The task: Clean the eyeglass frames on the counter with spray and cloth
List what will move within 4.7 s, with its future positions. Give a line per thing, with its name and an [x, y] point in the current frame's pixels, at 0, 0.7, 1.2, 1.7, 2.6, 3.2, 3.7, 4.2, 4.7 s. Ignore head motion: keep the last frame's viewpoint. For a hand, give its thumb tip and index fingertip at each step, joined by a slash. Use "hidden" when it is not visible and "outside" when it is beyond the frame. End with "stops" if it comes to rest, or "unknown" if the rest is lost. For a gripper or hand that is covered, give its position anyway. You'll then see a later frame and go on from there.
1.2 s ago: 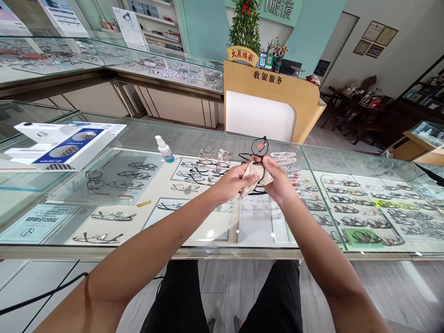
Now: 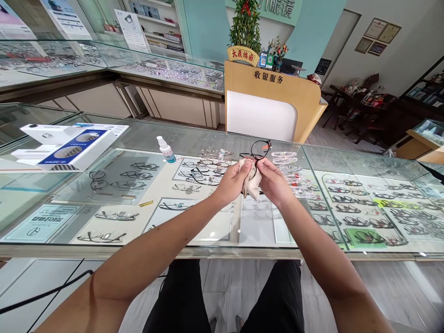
round black eyeglasses with orange tag: [257, 159] [256, 159] [257, 158] [259, 157] [278, 149] [289, 146] [281, 151] [263, 169] [265, 172]
beige cleaning cloth: [251, 181] [251, 182] [249, 182] [253, 180] [260, 176] [262, 196] [274, 221] stops
right hand: [258, 162]/[258, 167] [259, 161]/[257, 167] [259, 162]/[256, 168] [262, 160]/[260, 163] [281, 148]/[278, 151] [294, 142]/[290, 145] [286, 148]/[283, 154] [265, 169]/[265, 175] [271, 165]/[267, 172]

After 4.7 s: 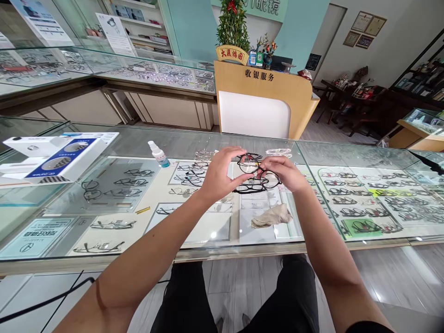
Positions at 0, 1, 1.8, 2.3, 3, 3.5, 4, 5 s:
round black eyeglasses with orange tag: [259, 170] [248, 153] [253, 120] [274, 61] [268, 67] [265, 65] [266, 67] [268, 71]
left hand: [254, 175]/[245, 153] [241, 162]/[226, 148] [239, 136]/[221, 114] [245, 85]/[217, 26] [244, 85]/[220, 40] [242, 82]/[215, 49] [242, 83]/[220, 61] [246, 87]/[230, 71]
right hand: [263, 163]/[260, 170] [255, 161]/[268, 149] [266, 134]/[285, 119] [295, 87]/[321, 68] [285, 88]/[309, 78] [287, 86]/[312, 69] [288, 87]/[313, 78] [289, 86]/[319, 75]

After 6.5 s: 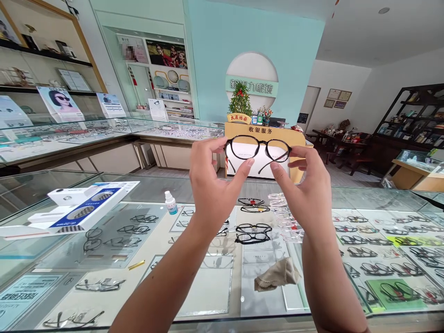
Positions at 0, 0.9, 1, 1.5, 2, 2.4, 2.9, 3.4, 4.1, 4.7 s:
left hand: [249, 161]/[229, 141] [249, 163]/[233, 142] [250, 164]/[234, 143] [253, 165]/[236, 147] [254, 163]/[234, 146] [252, 163]/[235, 145] [252, 163]/[237, 147] [254, 164]/[235, 144] [254, 164]/[232, 144] [255, 163]/[230, 145]
right hand: [274, 164]/[288, 153] [275, 167]/[294, 152] [275, 167]/[293, 151] [275, 167]/[290, 149] [273, 167]/[287, 150] [274, 168]/[291, 155] [274, 167]/[290, 150] [275, 166]/[291, 150] [273, 167]/[290, 152] [293, 153]/[290, 149]

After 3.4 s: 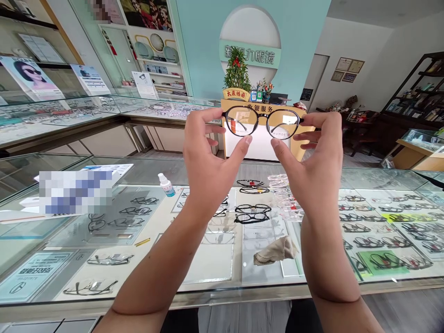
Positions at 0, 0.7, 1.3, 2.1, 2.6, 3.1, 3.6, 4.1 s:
round black eyeglasses with orange tag: [262, 121] [260, 121] [259, 123] [260, 125] [262, 133] [264, 145] [263, 144] [260, 146]
left hand: [251, 140]/[227, 114] [251, 140]/[223, 114] [253, 139]/[221, 115] [256, 141]/[225, 117] [256, 144]/[236, 109] [262, 155]/[247, 116] stops
right hand: [276, 143]/[297, 121] [273, 144]/[296, 124] [300, 125]/[295, 121] [305, 122]/[298, 119] [290, 135]/[283, 129] [271, 145]/[267, 149] [268, 145]/[265, 151] [262, 147]/[263, 154]

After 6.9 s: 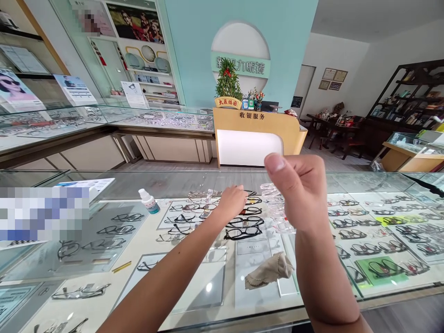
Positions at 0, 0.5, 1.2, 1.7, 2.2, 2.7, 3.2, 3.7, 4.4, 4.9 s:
black eyeglasses with yellow tag: hidden hidden [234, 193] [232, 200] [232, 199] [223, 195] [229, 193] [235, 194] [239, 194] [248, 189]
right hand: [258, 156]/[295, 191] [215, 185]/[279, 194] [247, 181]/[270, 201] [232, 208]/[235, 207] [238, 205]/[244, 208] [241, 204]/[237, 203] [238, 208]/[238, 189] [237, 209]/[236, 196] [232, 207]/[229, 203] [242, 201]/[240, 205]

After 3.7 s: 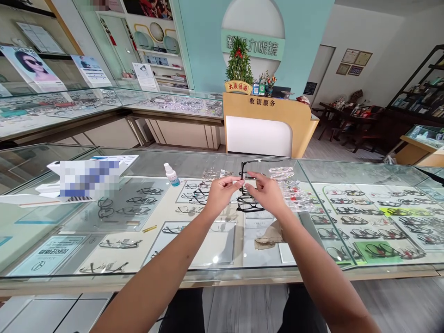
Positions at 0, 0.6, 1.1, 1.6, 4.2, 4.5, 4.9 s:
beige cleaning cloth: [270, 235] [270, 235] [270, 235] [270, 235] [270, 235] [270, 235] [277, 229]
black eyeglasses with yellow tag: [246, 171] [250, 171] [258, 168] [258, 166] [261, 169] [264, 166] [276, 161]
small spray bottle of blue cleaner: [171, 175] [171, 175] [171, 175] [181, 164] hidden [182, 176] [182, 176]
left hand: [246, 182]/[243, 181] [245, 180]/[247, 182] [176, 171]/[150, 162] [193, 162]/[186, 159] unknown
right hand: [248, 184]/[247, 174] [244, 182]/[241, 179] [253, 177]/[251, 182] [255, 175]/[251, 178] [261, 168]/[254, 174] [265, 165]/[256, 171] [277, 158]/[267, 164]

